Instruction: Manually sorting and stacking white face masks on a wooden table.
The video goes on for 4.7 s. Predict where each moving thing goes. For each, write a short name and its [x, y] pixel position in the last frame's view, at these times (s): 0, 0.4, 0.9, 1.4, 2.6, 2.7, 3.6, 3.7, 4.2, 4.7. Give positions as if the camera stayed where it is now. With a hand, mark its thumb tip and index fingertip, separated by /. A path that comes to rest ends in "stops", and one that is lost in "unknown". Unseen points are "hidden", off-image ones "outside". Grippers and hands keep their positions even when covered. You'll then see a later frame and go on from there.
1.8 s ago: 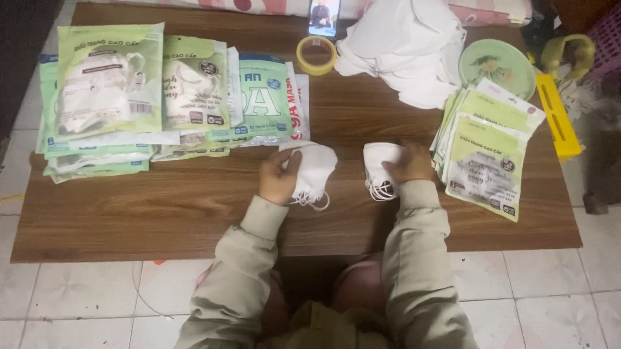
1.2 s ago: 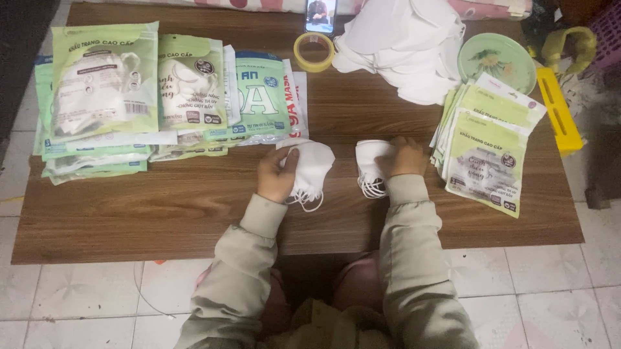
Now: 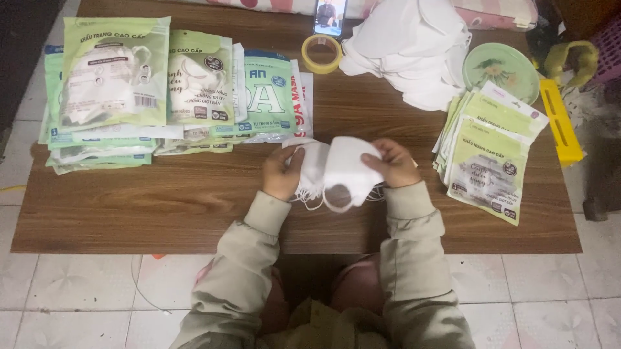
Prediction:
stack of white face masks: [310, 169] [313, 176] [318, 177] [320, 178] [312, 173] [310, 174] [323, 175] [323, 174] [315, 169] [316, 177]
white face mask: [351, 169] [329, 175] hidden hidden hidden hidden hidden hidden hidden hidden
white face mask: hidden [386, 161] [386, 161] [379, 162] [353, 167] [343, 168] [344, 168] [341, 168] hidden hidden
white face mask: hidden hidden hidden hidden hidden hidden [374, 160] [375, 160] [379, 149] [329, 175]
left hand: [301, 149]/[303, 149] [303, 153]/[308, 154] [311, 156]/[308, 154] [309, 158]/[308, 156] [304, 151]/[304, 151] [304, 150]/[305, 151] [307, 153]/[308, 152] [306, 153]/[308, 152] [301, 147]/[303, 144] [318, 156]/[311, 153]
right hand: [360, 157]/[367, 145] [337, 164]/[342, 156] [376, 162]/[389, 142] [380, 165]/[396, 146] [372, 151]/[378, 144] [359, 155]/[365, 148] [375, 165]/[393, 146] [375, 165]/[394, 146] [395, 141]/[403, 135] [339, 160]/[342, 154]

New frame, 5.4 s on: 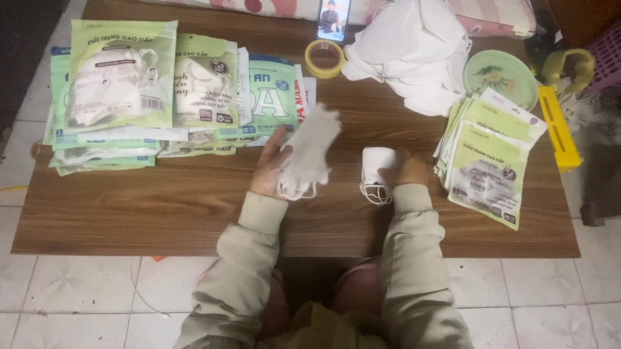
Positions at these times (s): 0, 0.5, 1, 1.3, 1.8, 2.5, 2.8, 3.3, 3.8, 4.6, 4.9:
stack of white face masks: [309, 153] [321, 154] [318, 166] [317, 167] [318, 182] [321, 179] [317, 175] [321, 180] [324, 178] [317, 175] [318, 175]
white face mask: [378, 164] [378, 165] [377, 166] [381, 160] [332, 180] hidden hidden hidden hidden hidden hidden
white face mask: hidden hidden hidden hidden [396, 167] [377, 168] [372, 159] [332, 177] hidden hidden hidden
left hand: [289, 133]/[300, 123] [299, 153]/[293, 138] [303, 161]/[308, 149] [303, 159]/[308, 149] [310, 162]/[308, 163] [302, 155]/[306, 155] [294, 152]/[297, 149] [305, 156]/[314, 156] [308, 159]/[315, 158] [294, 151]/[300, 149] [296, 152]/[303, 150]
right hand: [382, 172]/[399, 153] [393, 162]/[400, 154] [397, 158]/[399, 156] [404, 148]/[408, 147] [339, 165]/[342, 163] [389, 169]/[397, 160] [391, 145]/[398, 140] [343, 162]/[349, 158] [350, 157]/[353, 151] [390, 166]/[395, 157] [396, 162]/[398, 162]

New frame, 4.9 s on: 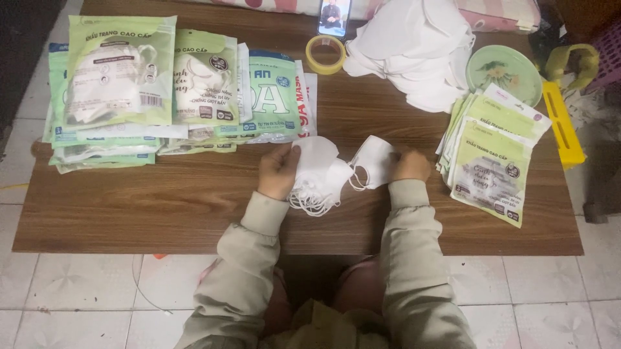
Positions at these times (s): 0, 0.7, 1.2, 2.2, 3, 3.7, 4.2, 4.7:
stack of white face masks: [319, 172] [319, 173] [320, 175] [325, 175] [320, 168] [314, 173] [301, 165] [311, 168]
white face mask: [375, 160] [376, 154] [332, 173] [330, 170] hidden hidden hidden hidden
white face mask: hidden hidden [390, 153] [390, 153] [377, 157] [316, 168] hidden hidden
left hand: [297, 148]/[303, 146] [296, 150]/[303, 147] [303, 152]/[309, 150] [313, 160]/[315, 145] [298, 153]/[298, 136] [299, 149]/[299, 149] [270, 136]/[274, 138] [280, 144]/[290, 146]
right hand: [397, 158]/[400, 159] [397, 141]/[402, 140] [348, 157]/[349, 151] [340, 159]/[344, 151] [390, 157]/[398, 152] [333, 152]/[336, 149] [314, 180]/[319, 168] [367, 168]/[370, 156]

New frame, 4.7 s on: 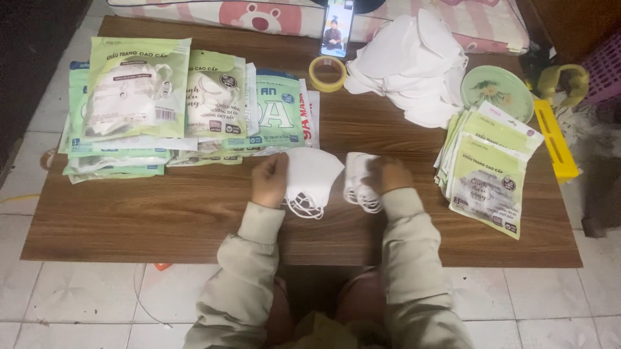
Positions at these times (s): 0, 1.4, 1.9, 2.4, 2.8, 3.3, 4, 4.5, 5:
stack of white face masks: [311, 177] [315, 183] [320, 189] [318, 184] [321, 189] [321, 188] [319, 183] [324, 191] [327, 188]
small stack of white face masks: [362, 178] [373, 171] stops
white face mask: hidden [383, 168] [330, 187] hidden hidden hidden hidden hidden hidden
white face mask: hidden hidden hidden hidden [373, 172] [375, 174] [367, 183] [334, 191] hidden
left hand: [283, 155]/[292, 157] [297, 160]/[302, 160] [307, 165]/[311, 167] [304, 164]/[306, 165] [307, 166]/[308, 166] [304, 165]/[308, 166] [305, 164]/[307, 163] [318, 171]/[318, 170] [310, 164]/[311, 165]
right hand: [365, 179]/[368, 169] [399, 160]/[405, 157] [342, 171]/[346, 167] [369, 162]/[372, 155] [377, 180]/[395, 161] [380, 179]/[394, 167] [379, 166]/[385, 160] [341, 175]/[344, 171] [384, 182]/[396, 168]

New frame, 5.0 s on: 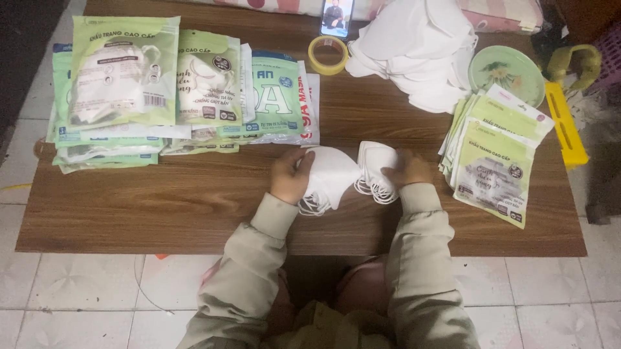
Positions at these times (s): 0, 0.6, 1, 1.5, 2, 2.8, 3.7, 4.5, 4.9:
white face mask: [378, 160] [378, 163] [368, 161] [334, 179] hidden hidden hidden hidden hidden
white face mask: hidden hidden hidden hidden hidden [376, 161] [338, 177] [329, 176] hidden
right hand: [387, 170]/[400, 155] [394, 163]/[399, 151] [382, 149]/[388, 143] [342, 165]/[345, 164] [366, 156]/[368, 149] [382, 171]/[397, 154] [348, 162]/[353, 157] [373, 158]/[376, 154] [377, 170]/[393, 155]

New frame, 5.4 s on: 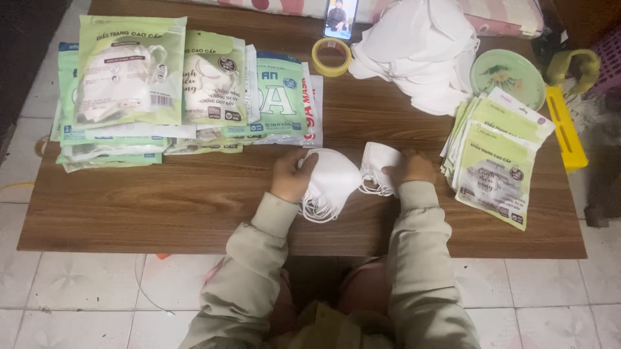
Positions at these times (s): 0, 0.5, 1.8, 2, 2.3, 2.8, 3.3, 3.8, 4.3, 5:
white face mask: [381, 160] [381, 161] [332, 173] [336, 174] hidden hidden hidden hidden hidden hidden
white face mask: hidden hidden hidden hidden [376, 158] [376, 158] [376, 158] [376, 160] [376, 164] [334, 176]
left hand: [314, 156]/[313, 155] [319, 160]/[319, 158] [317, 155]/[315, 136] [326, 172]/[330, 153] [312, 168]/[322, 153] [313, 168]/[322, 151] [313, 170]/[324, 154] [313, 171]/[322, 155] [313, 169]/[323, 156] [316, 159]/[315, 158]
right hand: [384, 171]/[403, 157] [395, 162]/[402, 158] [335, 173]/[343, 157] [339, 169]/[345, 160] [383, 159]/[396, 146] [376, 170]/[396, 146] [375, 170]/[398, 145] [380, 170]/[396, 148] [393, 155]/[397, 151] [357, 156]/[360, 148]

